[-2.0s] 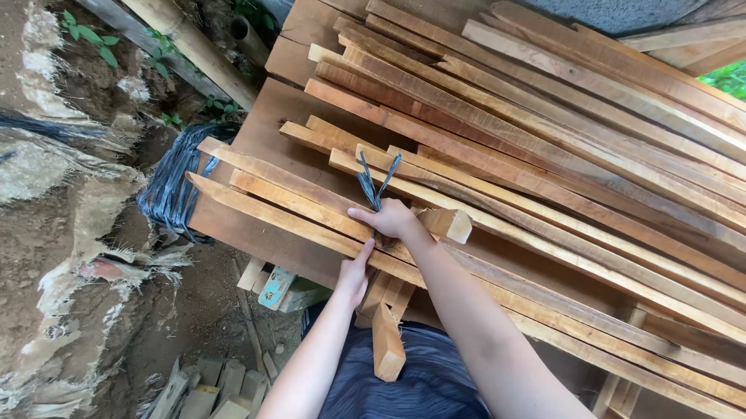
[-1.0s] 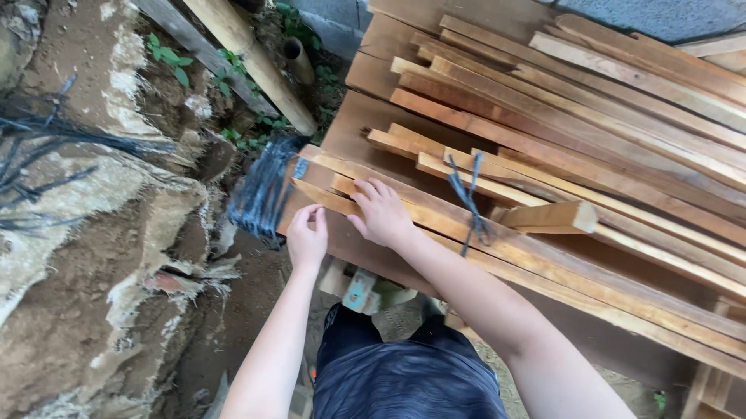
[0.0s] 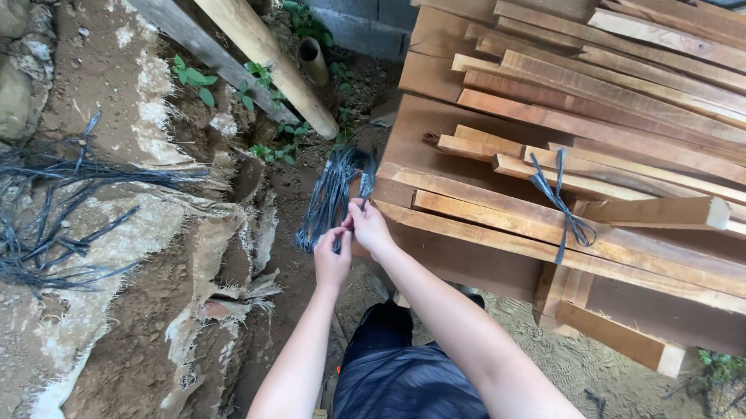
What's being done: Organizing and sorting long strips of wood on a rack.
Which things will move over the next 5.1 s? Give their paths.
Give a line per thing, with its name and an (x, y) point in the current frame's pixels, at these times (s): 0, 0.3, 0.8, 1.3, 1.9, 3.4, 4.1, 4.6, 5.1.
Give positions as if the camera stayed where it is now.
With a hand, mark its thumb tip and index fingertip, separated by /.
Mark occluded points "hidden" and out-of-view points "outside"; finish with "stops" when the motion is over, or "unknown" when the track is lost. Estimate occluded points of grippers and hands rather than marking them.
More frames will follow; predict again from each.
length of black plastic twine: (354, 209) (354, 215) (552, 223) (717, 278) (713, 314) (724, 289) (719, 270) (675, 337) (669, 312)
left hand: (348, 234)/(349, 233) (336, 217)/(347, 218) (528, 230)/(527, 235) (645, 267)/(638, 261) (695, 293)/(680, 259) outside (726, 280)/(719, 257) (710, 257)/(714, 255) outside/(708, 258)
right hand: (353, 203)/(350, 203) (365, 217)/(351, 215) (564, 226)/(565, 245) (744, 279)/(708, 278) outside/(727, 319) outside/(738, 306) outside (729, 357)/(716, 358) (678, 315)/(661, 313)

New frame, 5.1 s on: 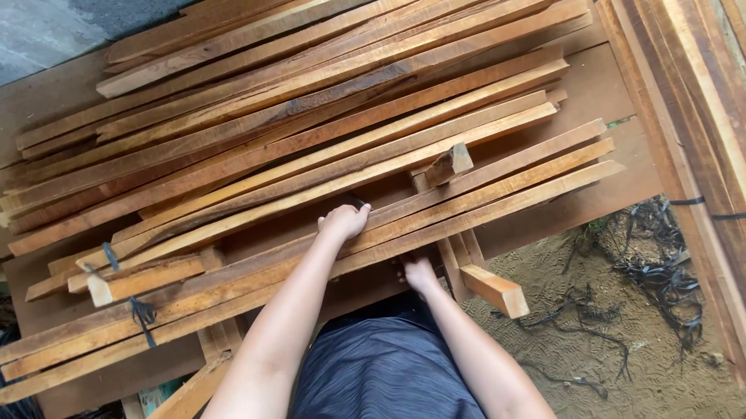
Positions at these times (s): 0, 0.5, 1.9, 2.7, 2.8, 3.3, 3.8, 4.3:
length of black plastic twine: (396, 263) (364, 200) (356, 186) (365, 188) (360, 183) (358, 197) (355, 204) (361, 198)
left hand: (367, 207)/(359, 217) (375, 198)/(377, 213) (346, 186)/(356, 198) (346, 178)/(361, 188) (367, 186)/(369, 201) (371, 204)/(371, 213) (370, 215)/(372, 212) (369, 207)/(370, 211)
right hand: (402, 263)/(399, 264) (394, 277)/(396, 282) (365, 214)/(360, 213) (367, 208)/(365, 212) (365, 210)/(363, 213) (378, 196)/(373, 203) (379, 217)/(370, 210) (377, 227)/(371, 222)

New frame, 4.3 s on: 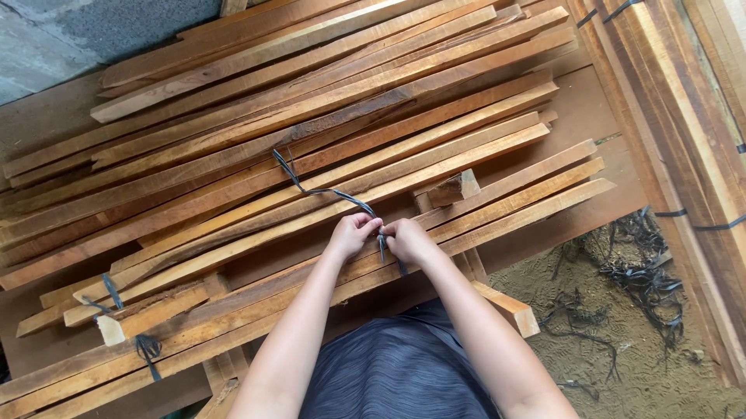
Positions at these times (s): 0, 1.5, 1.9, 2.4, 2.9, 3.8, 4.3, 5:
bundle of long wooden strips: (305, 287) (305, 287) (305, 287) (305, 287) (305, 287) (319, 280) (320, 279) (311, 280)
length of black plastic twine: (371, 214) (374, 200) (367, 200) (366, 198) (368, 195) (378, 212) (382, 204) (375, 205)
left hand: (380, 223)/(380, 226) (385, 208)/(387, 214) (377, 211)/(383, 225) (374, 207)/(380, 222) (373, 204)/(381, 219) (374, 282)/(374, 229) (373, 261)/(375, 230) (379, 214)/(386, 221)
right hand: (388, 243)/(382, 238) (382, 238)/(384, 242) (376, 228)/(378, 239) (373, 233)/(382, 247) (372, 234)/(383, 248) (377, 235)/(386, 250) (372, 239)/(383, 253) (380, 226)/(380, 247)

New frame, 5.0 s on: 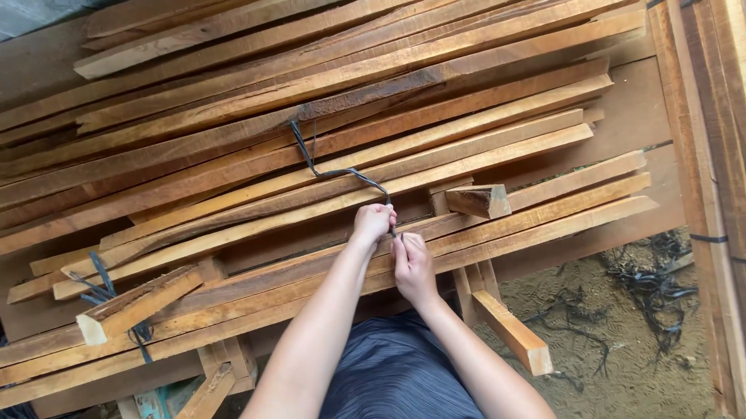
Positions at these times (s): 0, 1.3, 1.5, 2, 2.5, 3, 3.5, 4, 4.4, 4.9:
length of black plastic twine: (388, 204) (392, 207) (396, 206) (387, 209) (386, 208) (385, 217) (400, 211) (412, 217) (410, 219) (408, 222)
left hand: (390, 209)/(396, 216) (394, 203)/(402, 212) (397, 204)/(404, 214) (389, 195)/(397, 204) (394, 220)/(398, 226) (383, 211)/(390, 219) (392, 232)/(404, 217) (392, 238)/(398, 231) stops
right hand: (394, 238)/(391, 260) (401, 252)/(406, 262) (401, 245)/(402, 259) (399, 250)/(400, 263) (393, 236)/(390, 232) (400, 233)/(401, 222) (397, 231)/(391, 232) (401, 227)/(395, 238) (396, 243)/(405, 237) (403, 244)/(399, 238)

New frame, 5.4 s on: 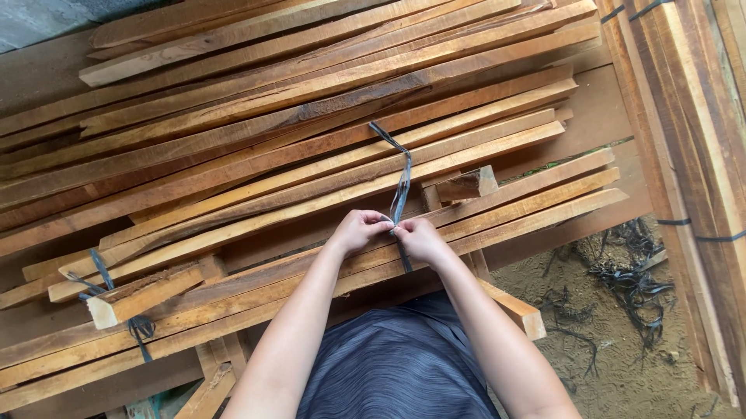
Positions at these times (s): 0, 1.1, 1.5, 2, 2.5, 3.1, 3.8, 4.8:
length of black plastic twine: (399, 209) (399, 213) (393, 222) (395, 224) (394, 223) (390, 220) (391, 223) (402, 216)
left hand: (390, 228)/(391, 224) (390, 218)/(391, 219) (389, 207)/(387, 207) (392, 205)/(389, 212) (393, 208)/(389, 209) (385, 201)/(384, 204) (388, 202)/(387, 206) (351, 293)/(346, 237)
right hand: (396, 232)/(394, 239) (398, 233)/(401, 235) (399, 248)/(407, 254) (401, 245)/(398, 241) (392, 241)/(392, 240) (400, 240)/(393, 246) (389, 246)/(387, 245) (385, 287)/(366, 233)

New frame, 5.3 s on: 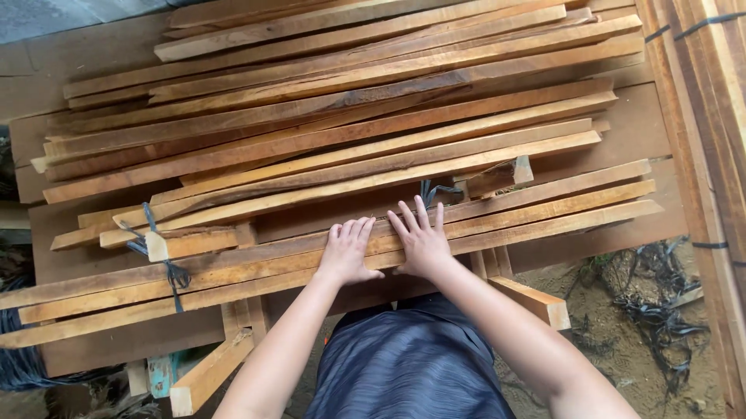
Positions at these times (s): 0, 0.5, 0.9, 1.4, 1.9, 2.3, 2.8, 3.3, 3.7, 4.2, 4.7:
bundle of long wooden strips: (340, 254) (343, 252) (345, 278) (355, 299) (355, 299) (355, 307) (343, 293) (290, 323) (264, 315) (269, 302) (268, 304)
left hand: (375, 272)/(371, 217) (360, 266)/(335, 223) (359, 302)/(340, 261) (346, 279)/(337, 271) (360, 291)/(343, 289) (353, 318)/(352, 269) (355, 305)/(352, 275) (284, 312)/(270, 299) (122, 344)/(150, 350) (150, 327)/(186, 301) (148, 352)/(173, 341)
right hand: (398, 274)/(391, 215) (386, 269)/(385, 214) (391, 297)/(389, 248) (380, 274)/(395, 261) (378, 294)/(402, 278) (377, 310)/(399, 285) (372, 299)/(382, 270) (308, 280)/(314, 262) (159, 319)/(191, 289) (161, 315)/(196, 297) (205, 299)/(216, 279)

